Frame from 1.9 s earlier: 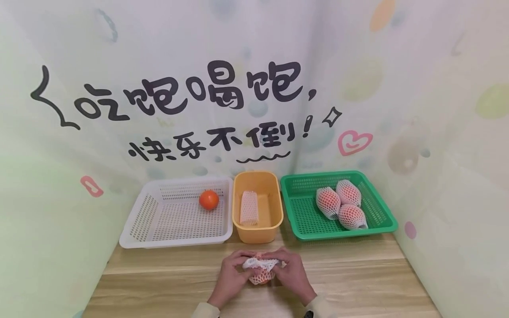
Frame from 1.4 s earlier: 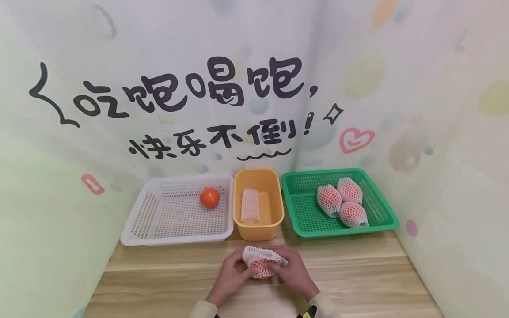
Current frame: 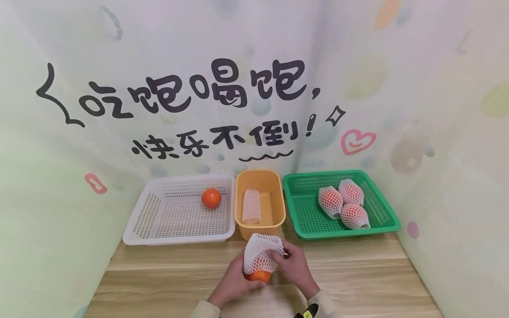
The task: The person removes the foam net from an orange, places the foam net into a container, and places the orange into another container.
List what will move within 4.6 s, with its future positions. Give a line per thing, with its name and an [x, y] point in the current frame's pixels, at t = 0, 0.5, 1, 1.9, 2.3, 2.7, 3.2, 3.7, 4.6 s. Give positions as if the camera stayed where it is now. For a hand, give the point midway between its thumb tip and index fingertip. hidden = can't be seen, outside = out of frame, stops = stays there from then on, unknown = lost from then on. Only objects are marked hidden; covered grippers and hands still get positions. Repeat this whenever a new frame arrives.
orange: [259, 269] [258, 271] [257, 270] [257, 271] [256, 269] [251, 264] [235, 251] [215, 231] [191, 197]
white foam net: [262, 252] [267, 225] [269, 198] [267, 206] stops
left hand: [260, 264] [261, 269] [262, 268] [261, 269] [260, 267] [254, 261] [236, 244] [215, 224] [191, 191]
right hand: [267, 248] [273, 224] [272, 195] [271, 184] [270, 185] [267, 190] [258, 202] [245, 219] [217, 240]

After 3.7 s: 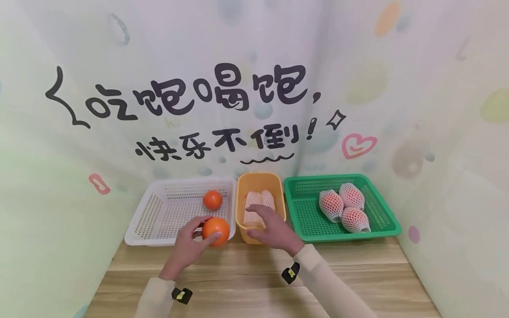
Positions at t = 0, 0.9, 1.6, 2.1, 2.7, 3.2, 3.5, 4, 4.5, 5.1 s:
orange: [216, 231] [192, 198] [191, 195] [190, 197] [192, 200] stops
left hand: [216, 225] [193, 192] [188, 190] [189, 193] [192, 196] [192, 192] [192, 186] [199, 186] [206, 193] [220, 215]
right hand: [246, 220] [217, 241] [220, 237] [221, 237] [221, 237] [220, 237] [221, 237] [220, 237] [218, 243] [239, 236]

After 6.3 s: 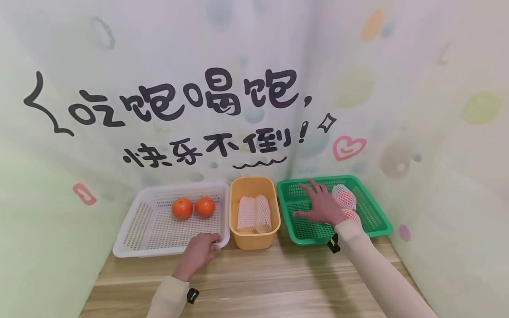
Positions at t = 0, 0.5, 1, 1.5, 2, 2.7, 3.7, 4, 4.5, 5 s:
orange: [322, 205] [321, 205] [320, 206] [320, 207] [316, 205] [307, 202] [290, 215] [282, 227] [265, 251] [256, 263]
white foam net: [324, 207] [318, 207] [319, 208] [319, 209] [316, 208] [307, 205] [288, 217] [279, 229] [263, 254] [255, 265]
left hand: [221, 246] [220, 246] [220, 246] [220, 246] [220, 246] [220, 246] [225, 239] [234, 236] [245, 248] [250, 258]
right hand: [296, 199] [311, 202] [318, 204] [317, 205] [314, 203] [307, 201] [291, 215] [282, 227] [266, 253] [258, 265]

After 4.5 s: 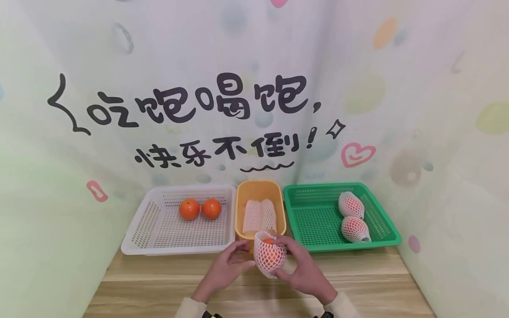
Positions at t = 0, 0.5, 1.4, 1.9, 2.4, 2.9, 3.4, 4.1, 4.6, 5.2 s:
orange: [270, 254] [261, 266] [261, 273] [262, 276] [263, 277] [264, 279] [266, 276] [264, 279] stops
white foam net: [270, 255] [261, 268] [261, 274] [262, 275] [263, 276] [264, 275] [265, 276] [264, 275] stops
left hand: [250, 251] [255, 261] [256, 270] stops
right hand: [272, 256] [263, 269] stops

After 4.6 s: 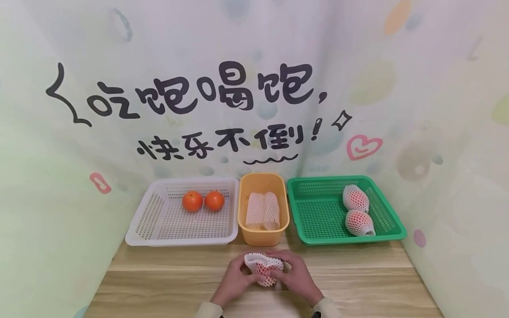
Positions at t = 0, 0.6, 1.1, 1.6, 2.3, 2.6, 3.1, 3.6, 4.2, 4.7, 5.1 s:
orange: [266, 272] [265, 272] [266, 272] [266, 274] [266, 273] [266, 272] [266, 272] [266, 272] [265, 272] [248, 258] [229, 239]
white foam net: [264, 268] [264, 266] [264, 266] [266, 262] [272, 220] [269, 206] [263, 211] [261, 222] [262, 226] stops
left hand: [261, 264] [259, 263] [262, 264] [265, 267] [266, 271] [266, 271] [266, 270] [266, 270] [265, 269] [245, 255] [226, 237]
right hand: [266, 263] [267, 262] [267, 263] [272, 257] [277, 219] [277, 203] [270, 208] [268, 218] [267, 218] [263, 220] [253, 226]

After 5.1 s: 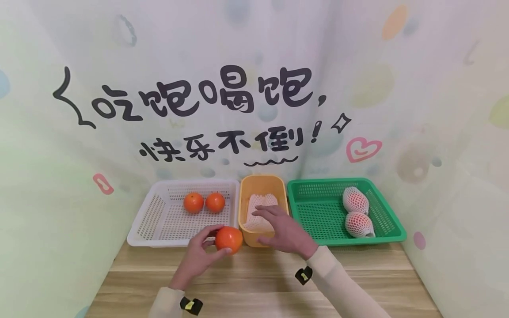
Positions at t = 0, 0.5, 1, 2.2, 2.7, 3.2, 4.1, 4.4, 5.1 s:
orange: [229, 239] [216, 220] [214, 215] [223, 216] [221, 218] stops
left hand: [226, 238] [215, 217] [217, 211] [227, 215] [226, 209] [226, 206] [226, 211] [232, 224] [230, 240]
right hand: [254, 227] [236, 240] [227, 244] [226, 240] [226, 240] [226, 241] [229, 250] [242, 243] [294, 211]

